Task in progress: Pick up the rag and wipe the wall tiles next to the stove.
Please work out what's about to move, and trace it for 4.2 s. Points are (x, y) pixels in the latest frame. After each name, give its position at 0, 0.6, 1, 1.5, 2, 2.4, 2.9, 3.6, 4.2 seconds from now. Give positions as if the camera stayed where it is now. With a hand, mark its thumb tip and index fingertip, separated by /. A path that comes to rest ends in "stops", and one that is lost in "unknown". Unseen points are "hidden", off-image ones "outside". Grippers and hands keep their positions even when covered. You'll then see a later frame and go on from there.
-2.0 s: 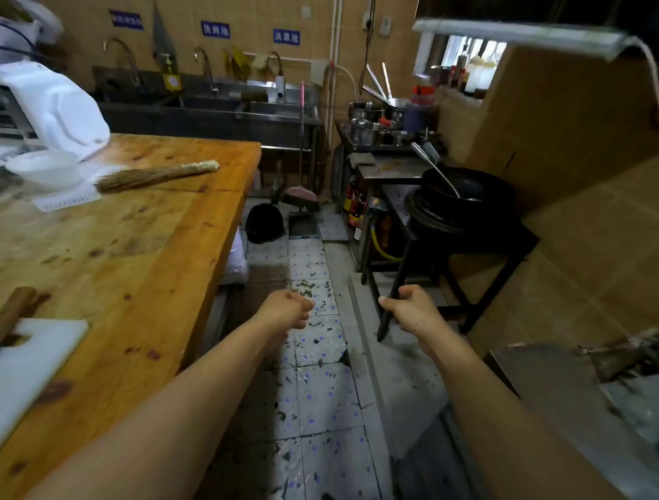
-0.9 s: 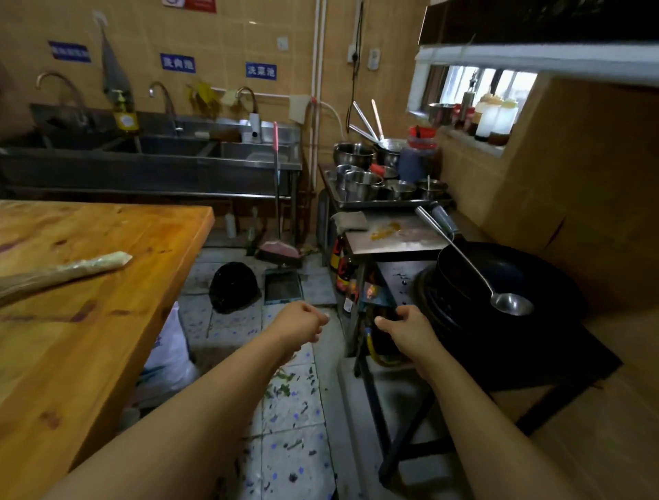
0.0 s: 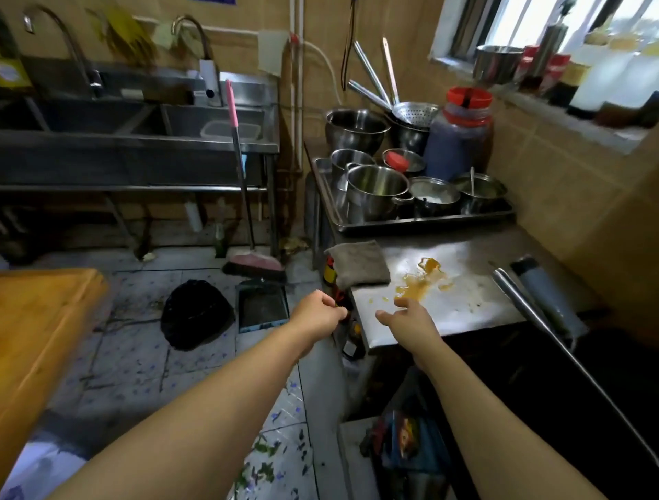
grey-brown rag: (358, 264) (358, 264) (359, 264) (348, 238) (443, 287) (609, 398) outside outside outside
left hand: (346, 306)/(338, 305) (345, 263)/(327, 261) (351, 268)/(346, 269) (333, 232)/(342, 228) (421, 263)/(432, 260) (566, 384)/(584, 345) outside outside outside
right hand: (375, 309)/(393, 300) (380, 271)/(391, 262) (378, 271)/(386, 263) (377, 236)/(361, 250) (478, 296)/(486, 265) outside outside outside outside

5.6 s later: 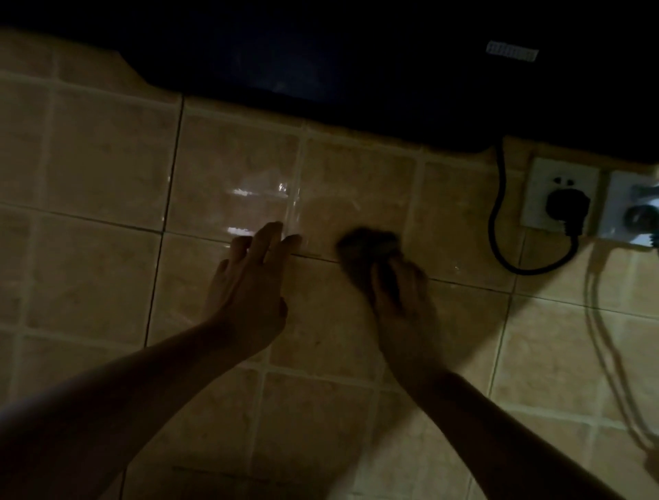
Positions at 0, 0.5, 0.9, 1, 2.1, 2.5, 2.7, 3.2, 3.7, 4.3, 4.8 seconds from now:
grey-brown rag: (371, 262) (299, 242) (312, 194) (255, 225) (128, 226) (60, 182) (58, 236) (79, 326) (187, 286) (294, 275) (388, 330)
left hand: (280, 297)/(296, 226) (231, 263)/(247, 206) (196, 249)/(205, 183) (186, 246)/(194, 180) (49, 270)/(63, 192) (23, 280)/(21, 196) (7, 314)/(26, 252) (17, 358)/(18, 282) (101, 371)/(108, 292) (203, 376)/(214, 286) (293, 387)/(309, 309)
right hand: (374, 286)/(379, 251) (319, 259)/(315, 233) (299, 252)/(297, 226) (287, 270)/(274, 235) (149, 253)/(148, 231) (79, 202)/(71, 177) (77, 241)/(74, 229) (84, 332)/(75, 313) (204, 315)/(190, 294) (321, 309)/(305, 282) (401, 348)/(399, 323)

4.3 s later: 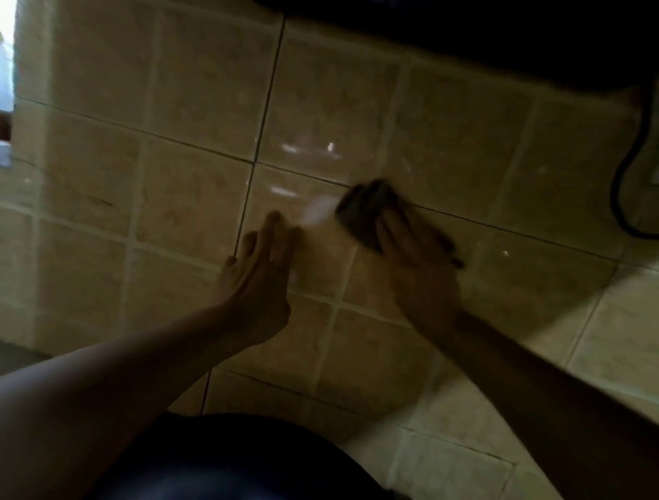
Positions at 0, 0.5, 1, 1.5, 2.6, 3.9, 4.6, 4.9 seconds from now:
grey-brown rag: (375, 216) (465, 283) (509, 332) (459, 427) (328, 301) (177, 318) (144, 296) (155, 310)
left hand: (283, 301)/(298, 219) (364, 324)/(388, 251) (439, 349)/(464, 283) (442, 413)/(433, 338) (240, 347)/(286, 291) (103, 325)/(141, 267) (73, 339)/(99, 290) (93, 355)/(119, 307)
right hand: (400, 252)/(383, 226) (479, 301)/(476, 278) (525, 356)/(508, 339) (474, 445)/(456, 428) (344, 327)/(328, 304) (189, 322)/(184, 314) (161, 303)/(144, 293) (167, 316)/(155, 308)

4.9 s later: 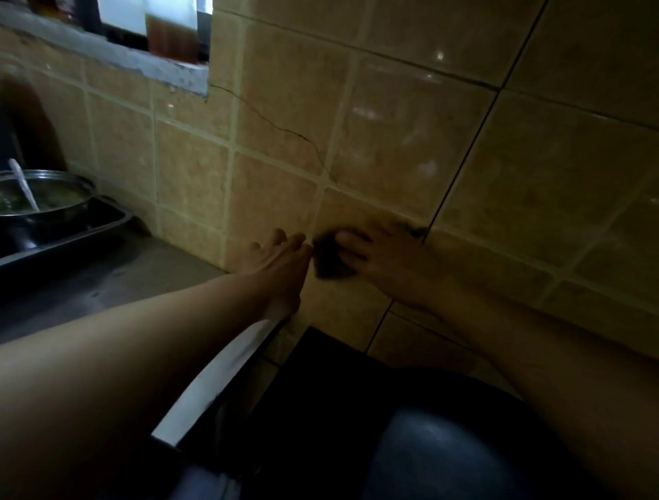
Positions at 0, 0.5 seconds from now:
grey-brown rag: (343, 253) (391, 292)
left hand: (300, 290)/(311, 246) (335, 317)/(346, 271)
right hand: (357, 261)/(340, 250) (405, 298)/(395, 302)

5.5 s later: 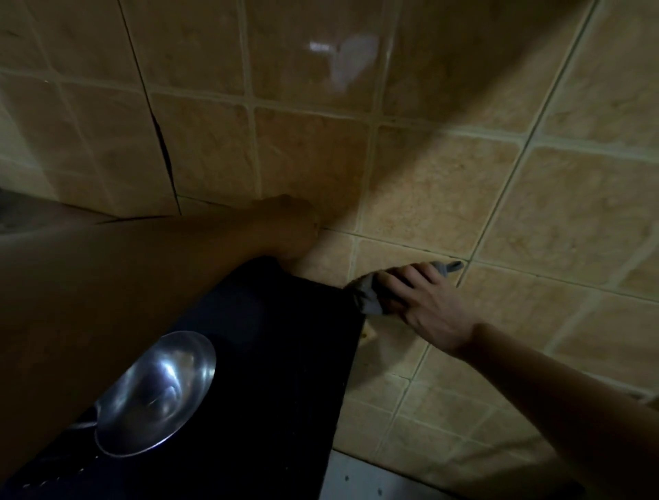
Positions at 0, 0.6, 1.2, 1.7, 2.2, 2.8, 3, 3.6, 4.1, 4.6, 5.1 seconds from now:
grey-brown rag: hidden hidden (439, 145) outside outside outside outside outside outside outside (515, 197)

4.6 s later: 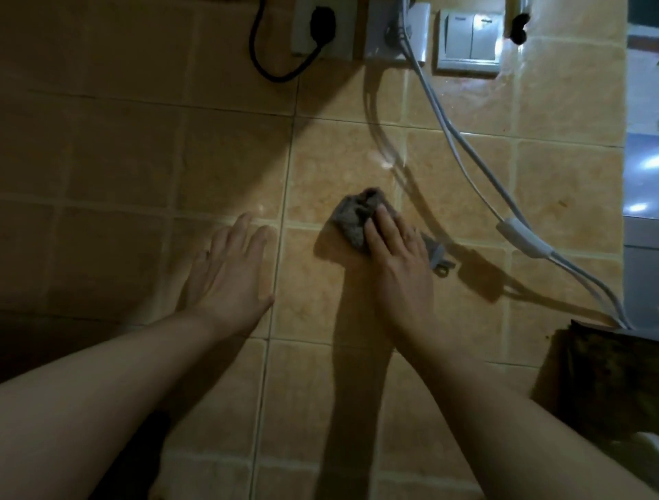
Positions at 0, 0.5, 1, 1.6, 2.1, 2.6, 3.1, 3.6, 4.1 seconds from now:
grey-brown rag: (373, 224) (285, 263) (227, 252) (192, 368) (233, 376) (322, 372) (375, 363) (450, 327) (487, 340)
left hand: (280, 290)/(268, 220) (216, 308)/(218, 241) (180, 306)/(186, 251) (157, 318)/(145, 288) (187, 347)/(178, 306) (237, 369)/(255, 304) (307, 374)/(327, 302) (351, 380)/(379, 313) (386, 391)/(417, 325)
right hand: (374, 254)/(370, 222) (294, 296)/(284, 260) (235, 275)/(214, 233) (227, 407)/(195, 377) (254, 415)/(240, 383) (353, 410)/(321, 367) (400, 397)/(380, 353) (464, 359)/(462, 331) (508, 366)/(505, 352)

